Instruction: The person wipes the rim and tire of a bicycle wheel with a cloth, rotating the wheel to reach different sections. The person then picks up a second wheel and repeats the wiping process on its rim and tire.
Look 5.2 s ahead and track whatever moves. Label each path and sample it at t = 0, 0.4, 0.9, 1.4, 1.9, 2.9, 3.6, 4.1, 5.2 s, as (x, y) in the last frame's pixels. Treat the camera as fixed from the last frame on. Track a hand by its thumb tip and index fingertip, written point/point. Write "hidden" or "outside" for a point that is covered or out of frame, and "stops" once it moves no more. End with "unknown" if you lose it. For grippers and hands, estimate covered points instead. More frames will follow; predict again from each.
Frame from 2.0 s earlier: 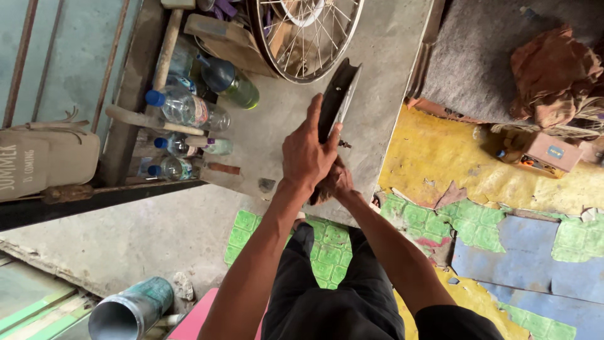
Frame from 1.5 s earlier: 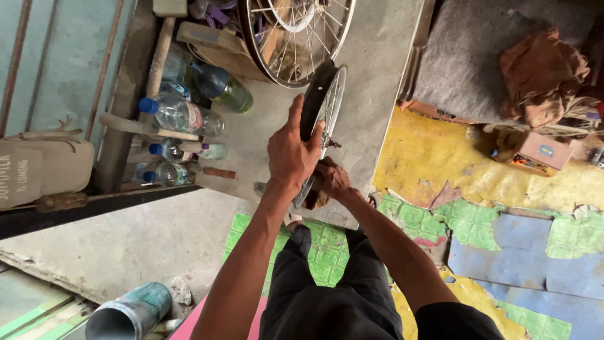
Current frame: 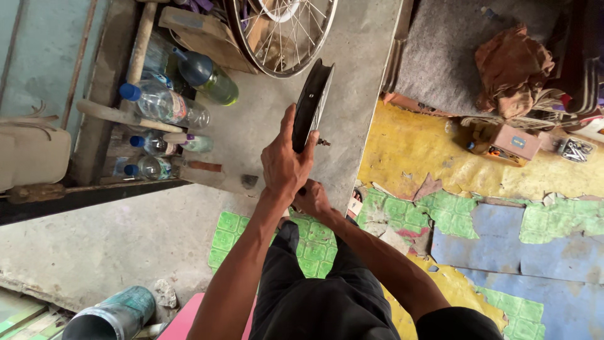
small silver bicycle wheel: (311, 130) (302, 117) (307, 124) (309, 125) (305, 127) (309, 130) (317, 113) (317, 120) (307, 124)
brown wiping cloth: (296, 204) (311, 188) (305, 193) (304, 195) (297, 200) (301, 208) (315, 181) (310, 171) (299, 194)
left hand: (316, 134)/(290, 103) (306, 144)/(278, 125) (306, 112)/(282, 92) (312, 114)/(289, 94) (304, 118)/(282, 99) (315, 131)/(294, 111) (307, 148)/(293, 134) (321, 113)/(310, 72) (312, 120)/(289, 87)
right hand: (292, 187)/(295, 188) (304, 161)/(307, 162) (305, 171)/(300, 153) (300, 173)/(294, 164) (298, 188)/(295, 182) (305, 191)/(299, 192) (305, 139)/(300, 148) (304, 168)/(306, 164) (300, 188)/(296, 184)

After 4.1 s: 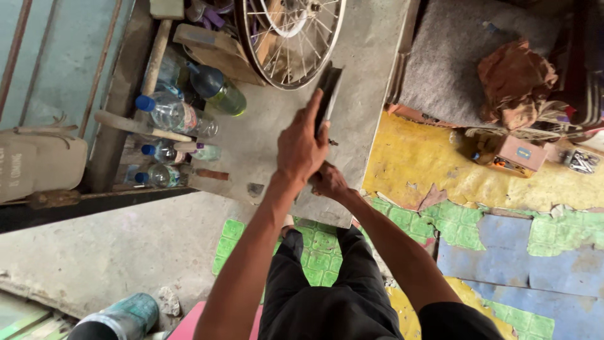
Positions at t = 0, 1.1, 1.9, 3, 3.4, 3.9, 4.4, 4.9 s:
small silver bicycle wheel: (323, 130) (314, 134) (312, 140) (309, 127) (311, 130) (315, 133) (309, 137) (311, 137)
brown wiping cloth: (315, 180) (305, 203) (301, 218) (313, 197) (318, 192) (307, 207) (301, 211) (302, 210)
left hand: (327, 123)/(317, 84) (318, 130)/(296, 98) (316, 141)/(293, 113) (308, 118)/(285, 118) (309, 121)/(288, 123) (315, 127)/(293, 127) (306, 131)/(285, 133) (309, 137)/(288, 139)
right hand: (310, 177)/(311, 173) (305, 197)/(301, 193) (301, 206)/(303, 205) (307, 163)/(309, 160) (328, 160)/(323, 157) (310, 184)/(304, 178) (307, 193)/(303, 188) (305, 201)/(300, 197)

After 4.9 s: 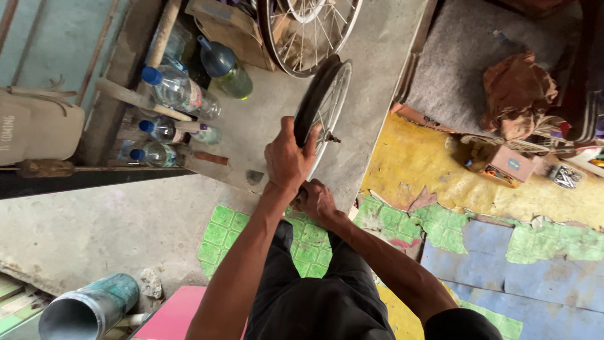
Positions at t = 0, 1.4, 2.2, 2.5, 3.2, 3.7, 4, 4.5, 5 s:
small silver bicycle wheel: (322, 127) (325, 109) (340, 109) stops
brown wiping cloth: (299, 201) (319, 184) (311, 196) (309, 198) (327, 170) (324, 165) (317, 162) (332, 131) (328, 152)
left hand: (320, 127)/(298, 127) (318, 101)/(299, 86) (343, 112)/(324, 95) (345, 110)/(325, 92) (344, 108)/(324, 93) (333, 101)/(314, 84) (332, 102)/(316, 86) stops
right hand: (303, 192)/(299, 188) (329, 154)/(326, 136) (309, 170)/(311, 161) (311, 177)/(312, 175) (328, 147)/(321, 146) (336, 135)/(331, 133) (315, 151)/(315, 150) (332, 126)/(337, 113) (334, 143)/(334, 131)

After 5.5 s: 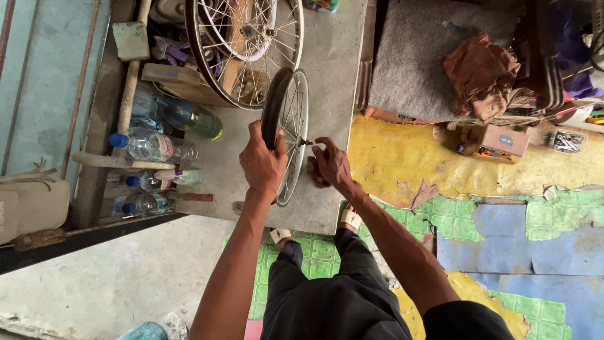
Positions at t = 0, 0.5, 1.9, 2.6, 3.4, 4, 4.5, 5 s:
brown wiping cloth: (315, 172) (312, 167) (313, 168) (313, 168) (314, 167) (312, 167) (288, 207) (295, 203)
right hand: (316, 147)/(319, 141) (313, 142)/(315, 146) (312, 145)/(315, 146) (316, 145)/(318, 145) (316, 145)/(318, 145) (316, 145)/(318, 146) (290, 199)/(287, 200) (294, 176)/(291, 175)

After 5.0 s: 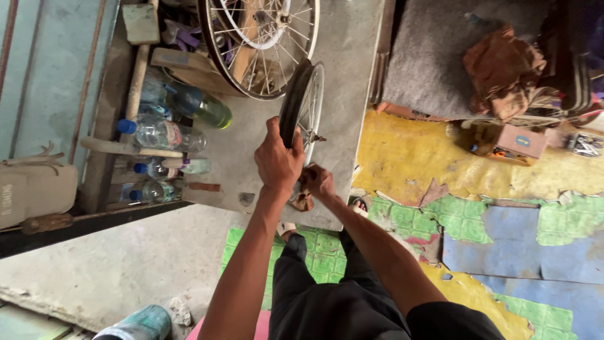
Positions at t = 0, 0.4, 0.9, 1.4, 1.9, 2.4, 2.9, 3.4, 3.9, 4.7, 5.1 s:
small silver bicycle wheel: (303, 129) (303, 128) (304, 128) (303, 125) (298, 122) (300, 123) (306, 123) (305, 120) (305, 120) (309, 122) (316, 107)
brown wiping cloth: (302, 196) (303, 198) (293, 202) (286, 194) (290, 191) (293, 178) (291, 192) (293, 184) (302, 186) (300, 183) (308, 174)
left hand: (297, 130)/(280, 118) (299, 128)/(282, 118) (301, 122)/(286, 111) (299, 115)/(282, 103) (294, 113)/(276, 99) (298, 114)/(281, 103) (304, 111)/(288, 101) (301, 106)/(284, 99) (300, 108)/(283, 102) (306, 109)/(291, 101) (311, 93)/(296, 89)
right hand: (302, 169)/(300, 168) (304, 169)/(297, 163) (296, 193)/(291, 190) (290, 183)/(288, 186) (293, 164)/(291, 167) (292, 165)/(291, 167) (293, 189)/(292, 188) (296, 177)/(291, 177) (300, 169)/(297, 163) (299, 175)/(296, 175) (309, 160)/(304, 160)

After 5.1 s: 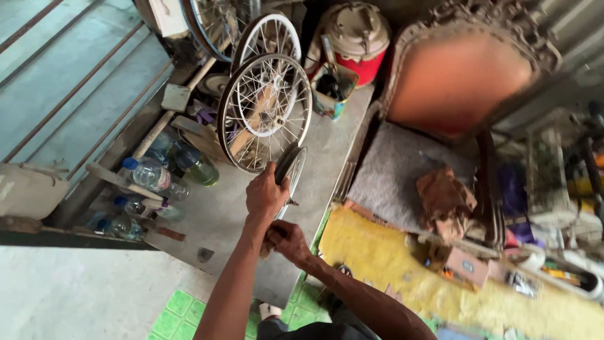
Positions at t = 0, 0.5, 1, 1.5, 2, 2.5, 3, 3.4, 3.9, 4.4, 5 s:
small silver bicycle wheel: (288, 189) (288, 185) (293, 178) (308, 143) (296, 131) (287, 128) (284, 127) (282, 119) stops
brown wiping cloth: (268, 245) (300, 205) (294, 197) (310, 151) (295, 136) (285, 130) (289, 88) (249, 32) (219, 15) (220, 6) outside
blue-rimmed bicycle wheel: (219, 21) (219, 21) (219, 21) (219, 21) (219, 21) (219, 21) (219, 21) (219, 21) (219, 1) outside outside
left hand: (287, 178)/(275, 172) (305, 170)/(292, 171) (287, 173)/(280, 166) (292, 158)/(279, 146) (279, 136)/(263, 124) (268, 132)/(252, 120) (274, 124)/(247, 115) (268, 113)/(242, 102) (253, 126)/(223, 118) (249, 137)/(223, 130) (261, 138)/(238, 130)
right hand: (272, 232)/(268, 231) (303, 178)/(293, 187) (296, 169)/(291, 177) (307, 123)/(308, 135) (292, 103)/(295, 116) (280, 98)/(282, 110) (290, 49)/(286, 62) outside outside outside outside

